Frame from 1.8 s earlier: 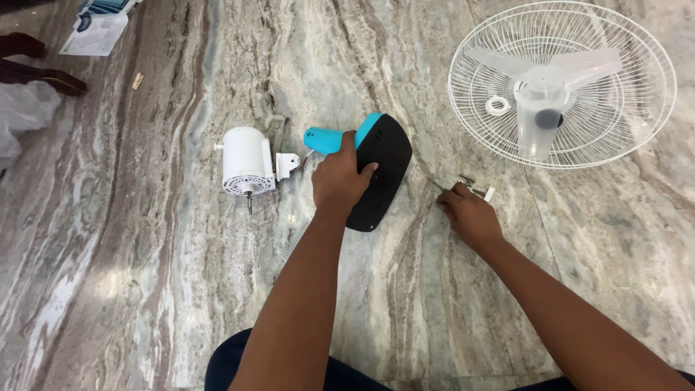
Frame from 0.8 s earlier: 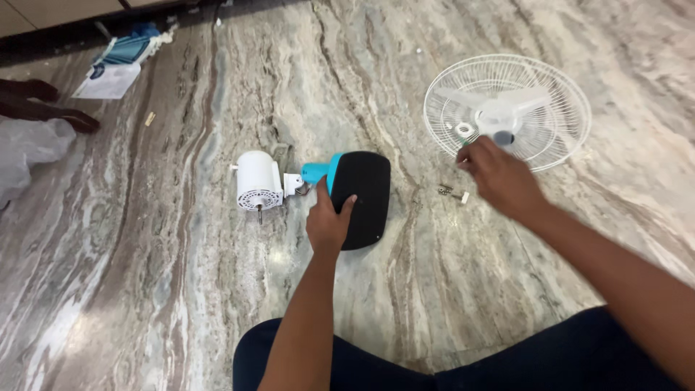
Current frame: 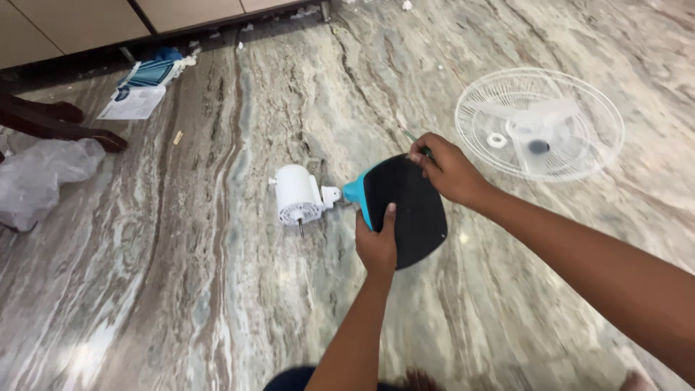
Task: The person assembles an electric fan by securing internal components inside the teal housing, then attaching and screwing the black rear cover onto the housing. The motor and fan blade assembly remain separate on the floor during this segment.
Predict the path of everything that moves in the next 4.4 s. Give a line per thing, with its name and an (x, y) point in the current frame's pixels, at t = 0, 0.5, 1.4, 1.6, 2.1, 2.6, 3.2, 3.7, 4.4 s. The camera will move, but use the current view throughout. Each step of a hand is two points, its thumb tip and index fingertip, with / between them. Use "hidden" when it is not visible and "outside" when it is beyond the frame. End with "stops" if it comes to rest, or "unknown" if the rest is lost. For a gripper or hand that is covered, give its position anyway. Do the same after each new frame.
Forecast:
teal fan base with black cover: (400, 209) (389, 208) (378, 212) (377, 212) (378, 210) (377, 210) (375, 208) (372, 206) (369, 203)
green screwdriver: (424, 150) (357, 148) (324, 160) (328, 164) (328, 161) (324, 160) (322, 164) (324, 160) (329, 156)
small silver screw: hidden (358, 177) (333, 187) (336, 191) hidden hidden hidden hidden (335, 181)
left hand: (392, 205)/(377, 204) (351, 205)/(360, 203) (335, 209)/(353, 208) (334, 209)/(353, 209) (339, 208)/(357, 210) (342, 207)/(357, 211) (336, 205)/(356, 214) (334, 203)/(352, 207) (326, 205)/(347, 202)
right hand: (414, 158)/(416, 156) (361, 175)/(364, 168) (333, 184)/(334, 176) (336, 189)/(337, 181) (336, 185)/(340, 176) (334, 183)/(337, 175) stops

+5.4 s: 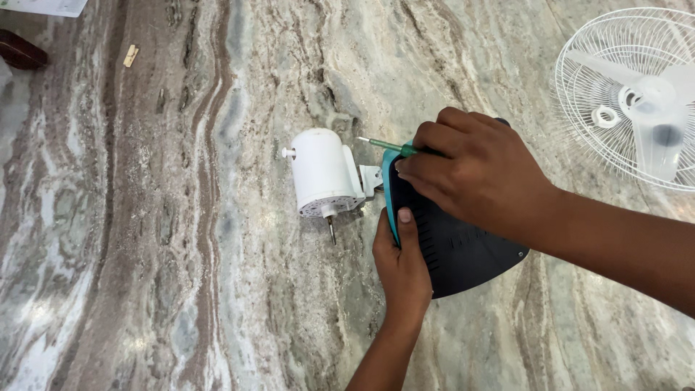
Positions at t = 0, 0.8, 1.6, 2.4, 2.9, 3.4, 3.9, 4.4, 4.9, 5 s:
teal fan base with black cover: (456, 213) (446, 197) stops
green screwdriver: (403, 150) (440, 167) (438, 158) (436, 165) (426, 168) (433, 167) stops
small silver screw: hidden (384, 160) (386, 160) (389, 159) (394, 159) stops
left hand: (404, 207)/(420, 208) (388, 199)/(407, 193) (391, 200)/(408, 192) (395, 199)/(408, 189) (399, 198)/(408, 187) stops
right hand: (409, 180)/(411, 168) (442, 184)/(445, 164) (457, 168)/(449, 158) (441, 188)/(459, 159) (450, 197)/(438, 169) (452, 191)/(450, 155) (442, 191)/(448, 151) (437, 188)/(448, 152) (443, 182)/(454, 150) (447, 182)/(454, 155)

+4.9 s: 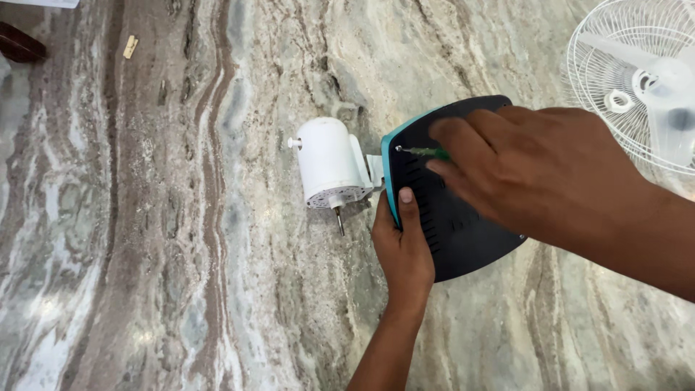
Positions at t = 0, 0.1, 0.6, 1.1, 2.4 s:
small silver screw: (399, 149) (398, 147) (398, 147) (403, 149) (415, 159)
left hand: (404, 188)/(415, 177) (405, 187)/(414, 178) (407, 187)/(418, 181) (410, 188)/(418, 183) (433, 187)/(412, 179)
right hand: (447, 171)/(458, 137) (451, 170)/(459, 142) (453, 178)/(480, 164) (446, 172)/(488, 166) (479, 179)/(457, 159)

